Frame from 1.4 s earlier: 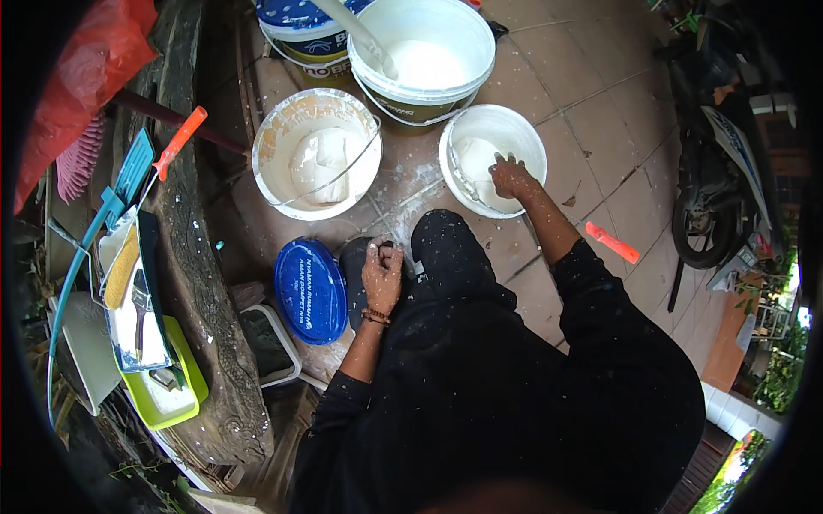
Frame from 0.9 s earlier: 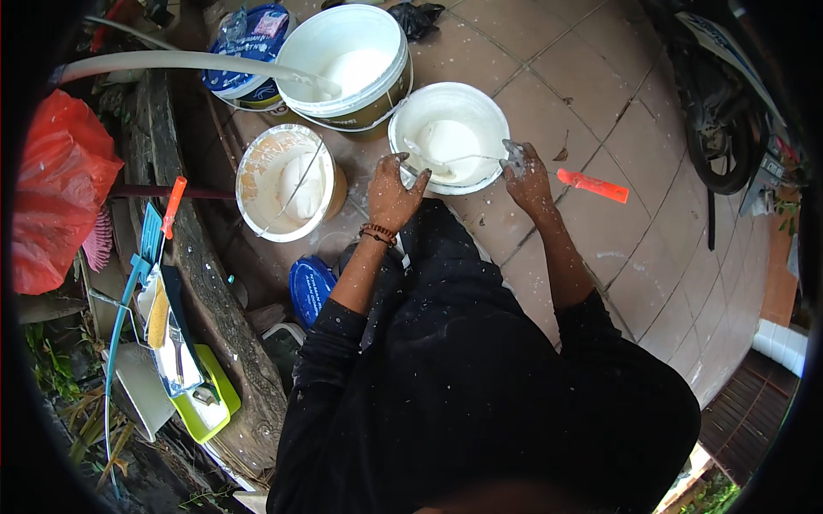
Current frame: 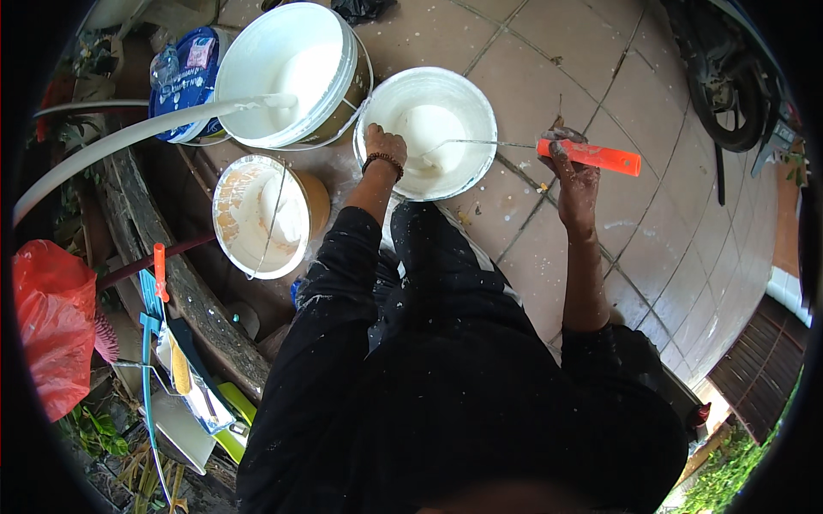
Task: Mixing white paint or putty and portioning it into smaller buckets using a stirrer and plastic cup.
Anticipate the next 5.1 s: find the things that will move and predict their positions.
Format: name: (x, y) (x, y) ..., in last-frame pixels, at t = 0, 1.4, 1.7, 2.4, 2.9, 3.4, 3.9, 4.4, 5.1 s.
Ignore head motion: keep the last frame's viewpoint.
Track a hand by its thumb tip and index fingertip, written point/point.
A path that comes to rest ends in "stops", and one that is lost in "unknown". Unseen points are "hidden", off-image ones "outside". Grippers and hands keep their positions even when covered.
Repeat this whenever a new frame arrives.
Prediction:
small white paint bucket: (427, 134) (433, 126) (434, 126) (432, 121) (435, 118) (438, 118) (436, 120) stops
long orange-handled paint roller (stirrer): (525, 146) (519, 184) (512, 179) (504, 176) (510, 173) (512, 170) (503, 182) (496, 173) (505, 171)
left hand: (396, 145)/(392, 148) (398, 162)/(395, 162) (400, 163)/(397, 163) (398, 158)/(394, 158) (399, 155)/(394, 156) (400, 155)/(397, 157) (400, 156)/(395, 157) stops
right hand: (558, 146)/(558, 135) (596, 216)/(600, 190) (580, 208)/(581, 195) (556, 189)/(565, 173) (556, 171)/(571, 158) (560, 174)/(582, 150) (554, 190)/(577, 177) (552, 178)/(575, 174) (577, 196)/(587, 177)

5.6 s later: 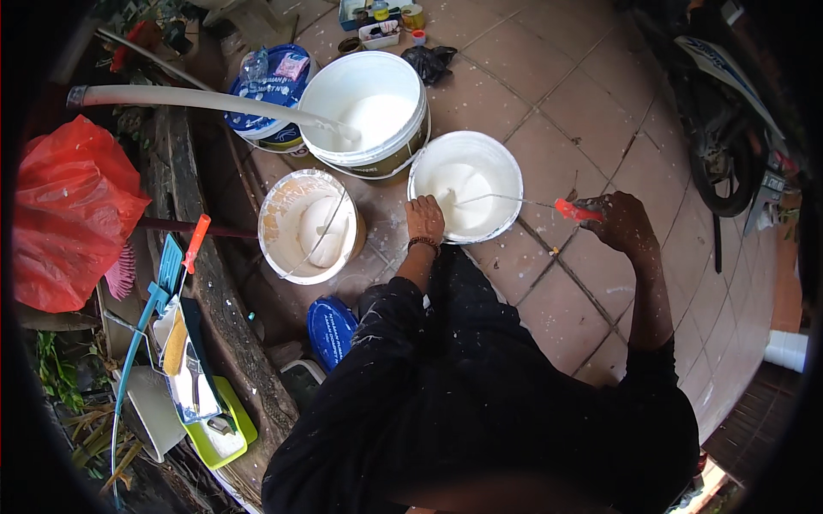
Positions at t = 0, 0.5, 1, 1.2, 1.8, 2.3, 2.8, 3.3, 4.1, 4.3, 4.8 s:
long orange-handled paint roller (stirrer): (523, 200) (536, 220) (532, 224) (532, 225) (522, 228) (525, 228) (518, 229) (525, 226) (528, 224) (524, 223) (531, 232)
right hand: (587, 225)/(581, 205) (601, 243)/(613, 224) (596, 254)/(598, 235) (594, 256)/(596, 236) (578, 258)/(576, 240) (569, 238)/(574, 232) (570, 250)/(573, 239) (599, 245)/(598, 239) (589, 259)/(588, 238) (579, 263)/(575, 238) (596, 267)/(591, 245)

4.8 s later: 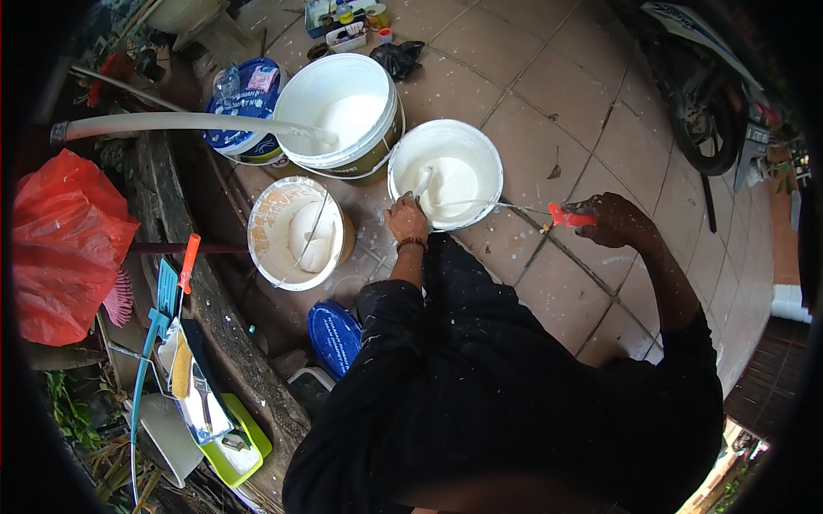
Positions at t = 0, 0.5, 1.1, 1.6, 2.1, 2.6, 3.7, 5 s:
small white paint bucket: (445, 175) (446, 175) (446, 174) (446, 175) (445, 175) (446, 175) (476, 188) (519, 223)
long orange-handled paint roller (stirrer): (514, 207) (511, 201) (527, 218) (518, 229) (514, 206) (498, 193) (538, 229) (582, 267)
small paint-covered brush: (423, 181) (423, 182) (422, 180) (421, 180) (424, 188) (417, 178) (456, 204) (491, 220)
left hand: (416, 199)/(409, 198) (415, 200)/(409, 196) (416, 200)/(410, 196) (414, 197)/(407, 195) (413, 188)/(410, 190) (410, 182)/(407, 185) (443, 210)/(438, 205) (483, 233)/(479, 225)
right hand: (584, 233)/(577, 212) (581, 225)/(582, 205) (592, 241)/(584, 227) (578, 257)/(571, 244) (587, 231)/(578, 208) (567, 214)/(573, 198) (610, 251)/(611, 229) (640, 300)/(638, 279)

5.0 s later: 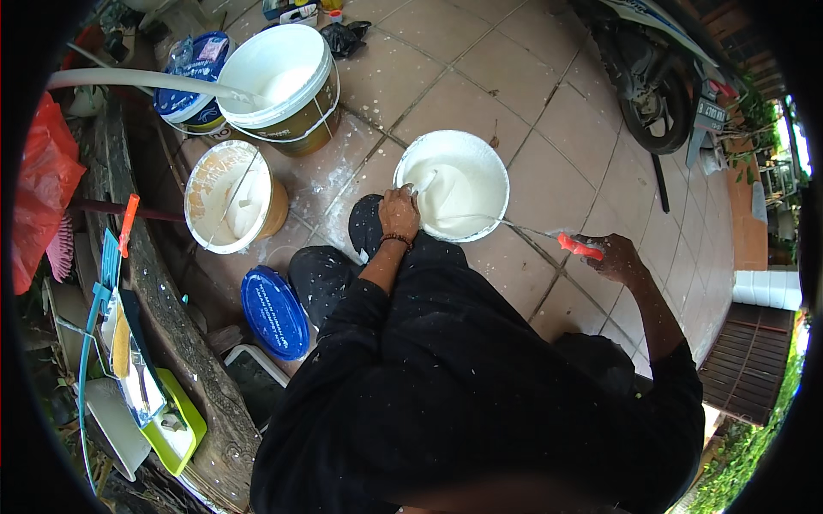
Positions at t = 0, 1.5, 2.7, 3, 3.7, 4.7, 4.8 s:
long orange-handled paint roller (stirrer): (519, 227) (517, 216) (526, 218) (521, 209) (512, 210) (524, 214) (520, 213)
right hand: (586, 260)/(581, 239) (584, 241)/(573, 217) (606, 240)/(601, 218) (589, 235)/(579, 212) (577, 241)/(566, 217) (590, 242)/(589, 224) (584, 241)/(582, 224)

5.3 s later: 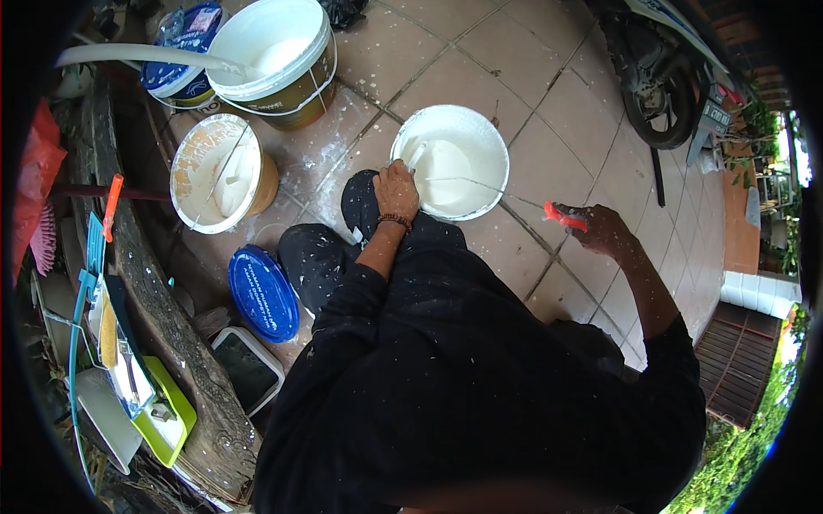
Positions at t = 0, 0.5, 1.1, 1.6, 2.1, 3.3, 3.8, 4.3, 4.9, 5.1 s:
long orange-handled paint roller (stirrer): (511, 194) (524, 208) (520, 213) (523, 196) (517, 215) (514, 238) (500, 217) (519, 204) (514, 228) (495, 218)
right hand: (571, 230)/(571, 213) (593, 237)/(588, 218) (581, 250)/(574, 228) (588, 235)/(583, 219) (577, 254)/(570, 251) (567, 290)/(562, 280) (553, 278)/(552, 269) (582, 257)/(583, 246) (574, 270)/(565, 272) (552, 263)/(542, 269)

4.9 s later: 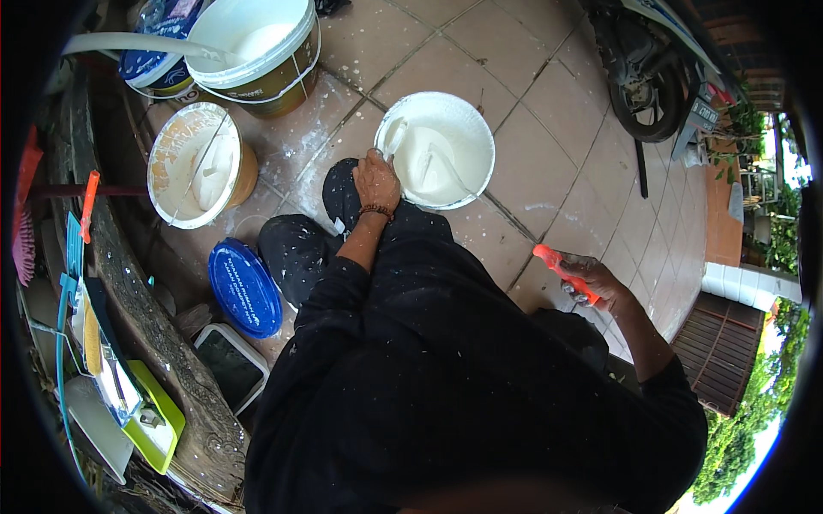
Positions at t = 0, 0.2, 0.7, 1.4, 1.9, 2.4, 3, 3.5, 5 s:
long orange-handled paint roller (stirrer): (502, 218) (483, 208) (506, 192) (499, 185) (508, 192) (505, 199) (489, 194) (512, 193) (496, 198)
right hand: (562, 262)/(552, 263) (540, 254)/(530, 260) (573, 230)/(566, 212) (558, 229)/(554, 210) (576, 235)/(575, 218) (559, 242)/(557, 220) (546, 248)/(540, 221) (583, 239)/(576, 211) (559, 251)/(565, 243)

